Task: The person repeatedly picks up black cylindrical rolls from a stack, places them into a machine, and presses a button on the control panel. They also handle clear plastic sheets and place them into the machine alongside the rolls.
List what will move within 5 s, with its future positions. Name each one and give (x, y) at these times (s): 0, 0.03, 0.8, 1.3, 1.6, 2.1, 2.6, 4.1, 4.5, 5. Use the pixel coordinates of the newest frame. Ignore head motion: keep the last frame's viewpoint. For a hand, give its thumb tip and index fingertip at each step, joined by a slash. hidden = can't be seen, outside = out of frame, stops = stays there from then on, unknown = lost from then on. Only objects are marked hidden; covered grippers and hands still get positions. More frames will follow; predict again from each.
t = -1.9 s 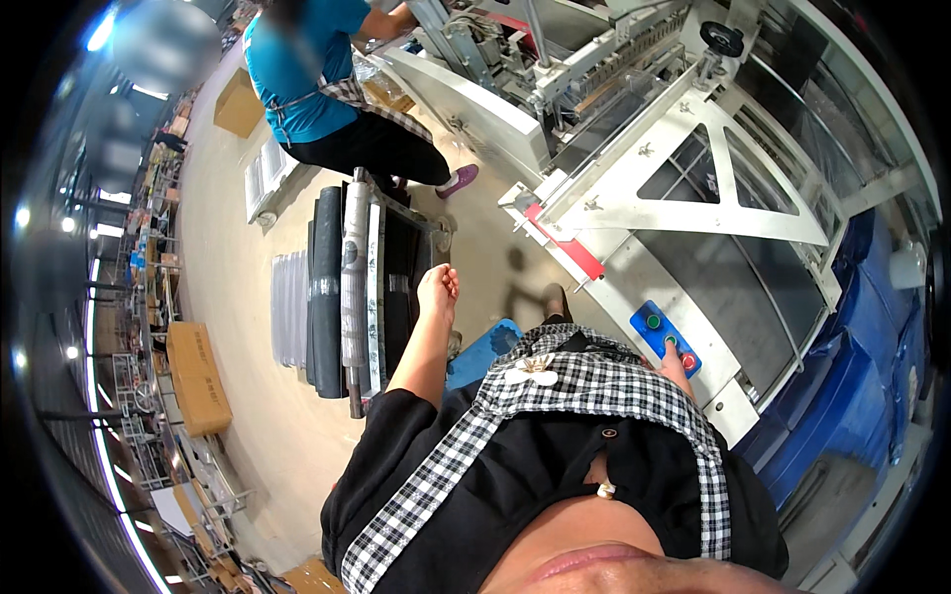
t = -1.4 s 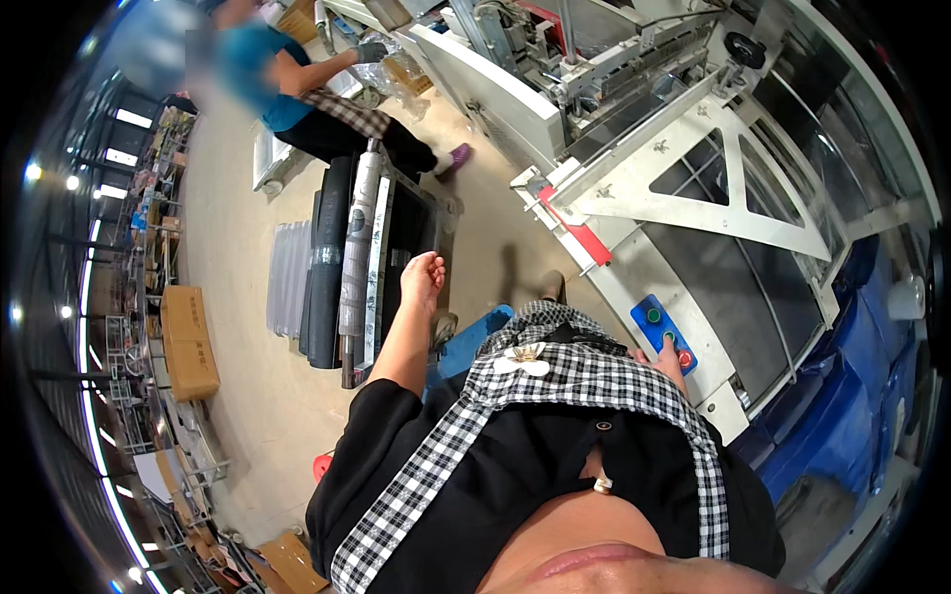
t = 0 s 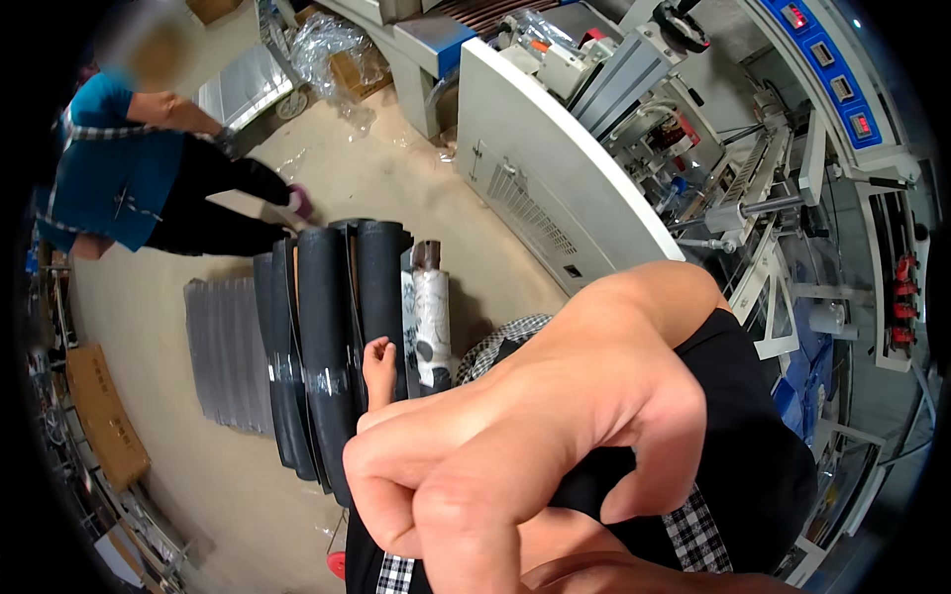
black rolled mat with tape band: (325, 364) (325, 364) (325, 364) (325, 364) (325, 364) (325, 364) (325, 364) (264, 236) (271, 233) (262, 238)
metal cart with wrapped handle: (432, 349) (432, 349) (432, 349) (421, 324) (436, 363) (429, 394) (398, 397) (347, 155) (349, 134) (345, 125)
left hand: (389, 345)/(385, 340) (393, 343)/(388, 339) (428, 314)/(400, 307) (428, 359)/(405, 349) (456, 337)/(421, 324) (428, 288)/(400, 283) (457, 489)/(433, 489) (329, 308)/(286, 318) (302, 247)/(256, 268) (281, 261)/(260, 269)
right hand: (640, 554)/outside (651, 537)/outside outside outside unknown

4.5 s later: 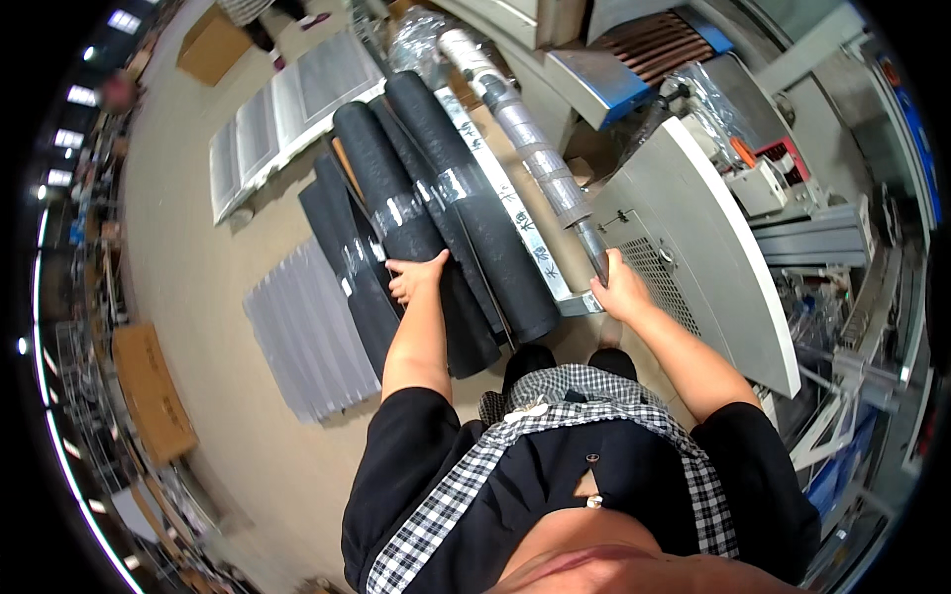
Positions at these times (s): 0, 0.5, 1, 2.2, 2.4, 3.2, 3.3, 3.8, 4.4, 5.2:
black rolled mat with tape band: (404, 226) (388, 229) (345, 324) (798, 593) outside outside outside (795, 543) (807, 498) (791, 451)
metal cart with wrapped handle: (538, 160) (535, 148) (587, 168) stops
left hand: (445, 255)/(385, 263) (422, 269)/(389, 266) (341, 380)/(376, 367) (777, 452)/(772, 418) (776, 485)/(782, 447) (802, 521)/(813, 501) (805, 523)/(818, 504) (809, 482)/(815, 465) (805, 435)/(810, 418) (791, 456)/(797, 454)
right hand: (593, 282)/(607, 257) (599, 282)/(612, 252) (585, 281)/(609, 232) unknown

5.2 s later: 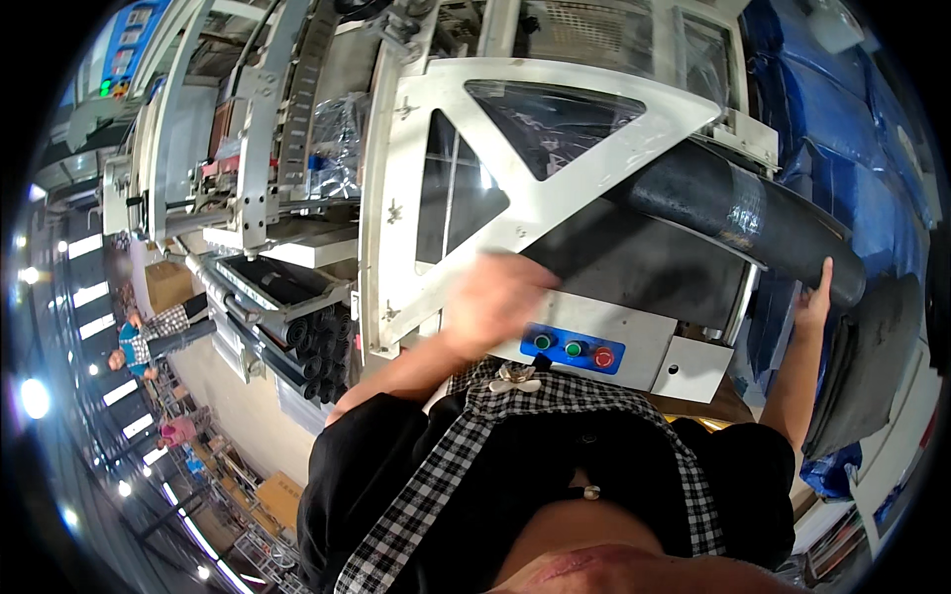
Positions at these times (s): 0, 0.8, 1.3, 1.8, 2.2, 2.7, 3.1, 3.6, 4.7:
black rolled mat with tape band: (728, 203) (592, 146) (541, 148) (487, 158) (474, 158) (387, 127) (191, 235) stops
metal cart with wrapped handle: (245, 312) (245, 312) (245, 312) (245, 312) (245, 312) (245, 312) (245, 312) (234, 282) (233, 276)
clear plastic film strip: hidden hidden hidden hidden hidden hidden (155, 230) (223, 135) (233, 296)
left hand: (518, 286)/(518, 274) (366, 193)/(379, 194) (358, 179)/(364, 178) (353, 175)/(358, 176) (342, 172)/(359, 175) (371, 172)/(385, 177) (292, 307)/(288, 292) (267, 315)/(254, 303) (223, 332)/(220, 322)
right hand: (831, 262)/(821, 268) (801, 248)/(809, 235) (754, 198)/(760, 193) (689, 179)/(699, 174) (662, 156)/(655, 155) (610, 209)/(609, 215) (257, 334)/(256, 319) (225, 124)/(220, 87) (207, 377)/(214, 382)

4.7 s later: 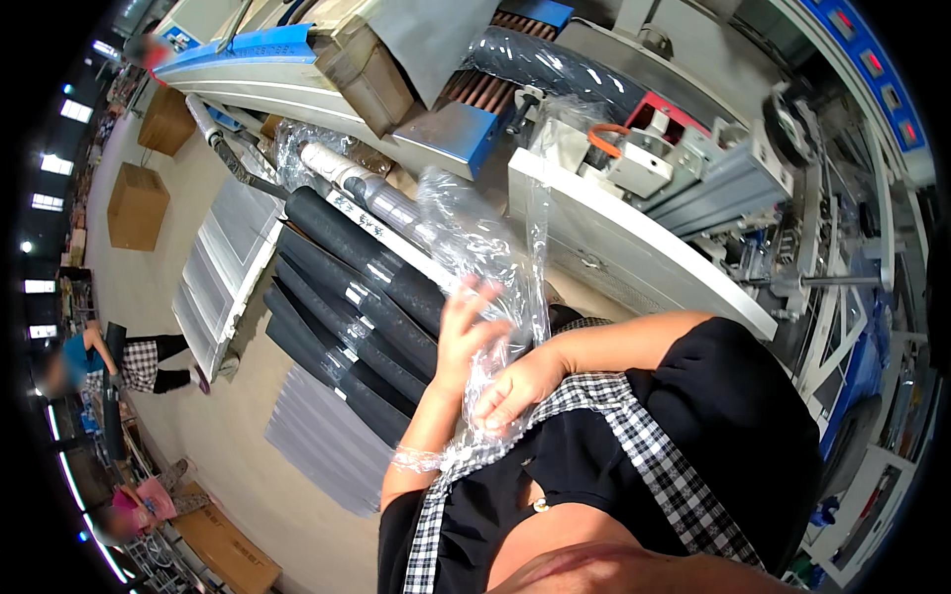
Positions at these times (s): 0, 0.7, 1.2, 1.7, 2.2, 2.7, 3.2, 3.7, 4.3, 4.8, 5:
black rolled mat with tape band: (113, 389) (113, 389) (113, 389) (113, 389) (113, 389) (113, 389) (286, 520) (370, 562) (823, 429) (881, 407) (881, 408)
clear plastic film strip: (483, 275) (430, 304) (508, 314) (527, 345) (517, 381) (517, 381) (517, 381) hidden hidden hidden hidden
left hand: (497, 333)/(494, 313) (485, 397)/(486, 369) (559, 389)/(565, 393) (553, 415)/(538, 394) (451, 493)/(434, 487) (351, 557)/(360, 532) (328, 528)/(322, 496) (491, 552)/(445, 537) (592, 515)/(598, 472) (801, 363)/(786, 318) (839, 359)/(827, 315)
right hand: (486, 416)/(483, 426) (573, 421)/(572, 419) (640, 325)/(641, 321) (620, 359)/(614, 345) (565, 407)/(554, 385) (409, 455)/(400, 425) (320, 487)/(324, 440) (416, 501)/(394, 497) (892, 415)/(897, 359) unknown

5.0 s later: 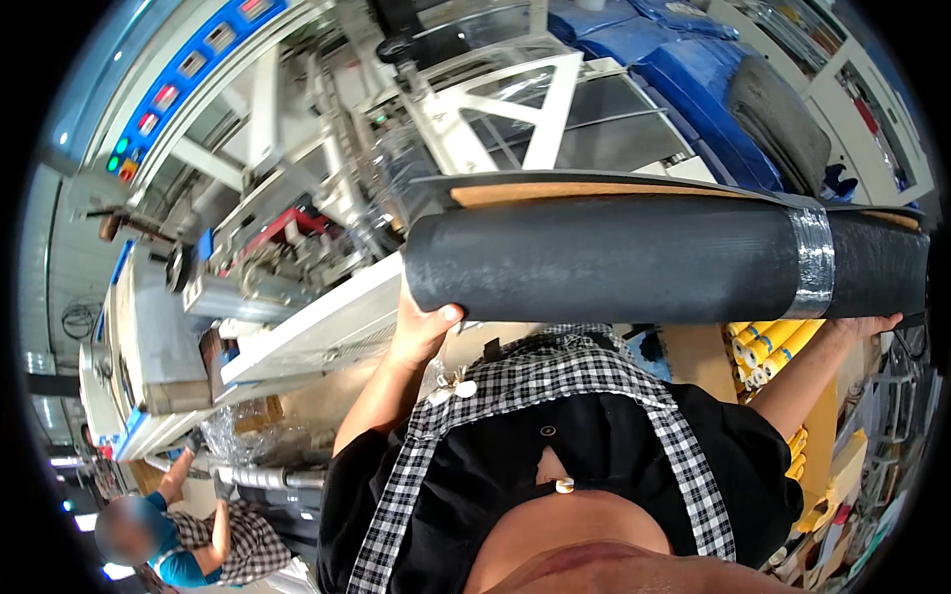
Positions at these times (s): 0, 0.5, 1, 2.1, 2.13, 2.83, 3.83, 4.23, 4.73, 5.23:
black rolled mat with tape band: (698, 255) (740, 175) (679, 168) (595, 157) (590, 157) (520, 182) (441, 225) (424, 229) (354, 239) (302, 241)
left hand: (459, 310)/(438, 247) (626, 185)/(588, 164) (571, 199)/(540, 184) (570, 239)/(560, 230) (572, 249)/(565, 240) (358, 275)/(370, 273) (350, 280)/(360, 276) (346, 280)/(362, 275) (345, 284)/(360, 275) (379, 345)/(380, 336)
right hand: (899, 312)/(893, 259) (846, 231)/(834, 220) (769, 183)/(754, 178) (702, 150)/(712, 150) (702, 151)/(712, 151) (659, 170)/(660, 164) (575, 165)/(572, 168) (531, 234)/(518, 192) (531, 240)/(519, 204) (526, 261)/(508, 241)

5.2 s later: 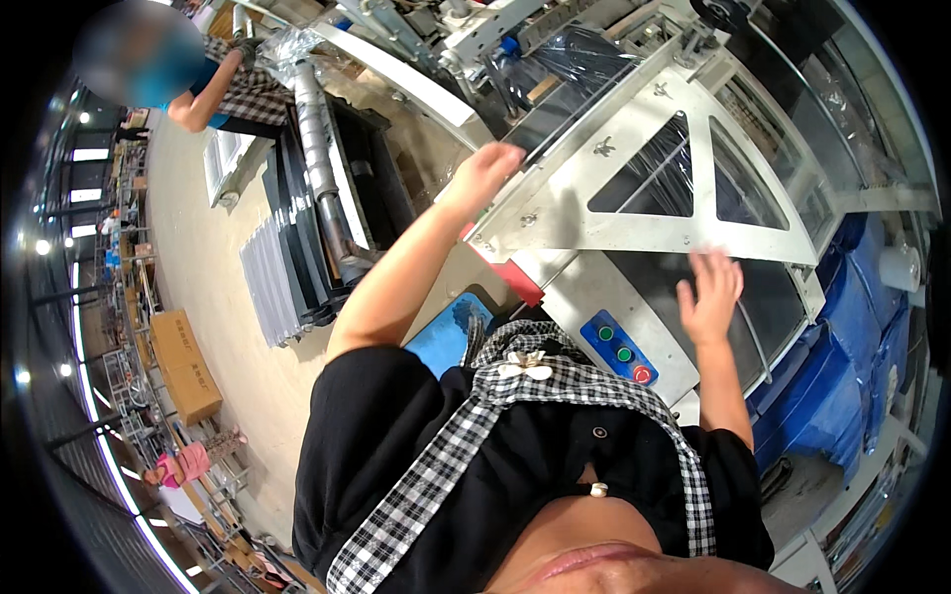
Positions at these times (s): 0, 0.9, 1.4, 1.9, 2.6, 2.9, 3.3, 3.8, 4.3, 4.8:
black rolled mat with tape band: hidden (349, 172) (345, 176) (353, 179) (292, 274) (349, 226) (784, 418) (767, 494) (792, 412) (785, 347)
metal cart with wrapped handle: (319, 160) (327, 147) (328, 141) (328, 148) stops
left hand: (510, 158)/(518, 157) (375, 208)/(342, 213) (356, 218)/(330, 216) (364, 181)/(333, 191) (305, 391)/(323, 348) (303, 380)/(348, 320) (467, 326)/(487, 229) (727, 377)/(744, 324) (745, 317)/(758, 270) (715, 242)/(702, 218)
right hand: (683, 281)/(696, 251) (379, 223)/(372, 167) (383, 235)/(379, 179) (379, 234)/(372, 179) (302, 274)/(305, 247) (373, 296)/(340, 216) (843, 516)/(879, 455) outside (796, 516)/(797, 498) (812, 437)/(803, 421)

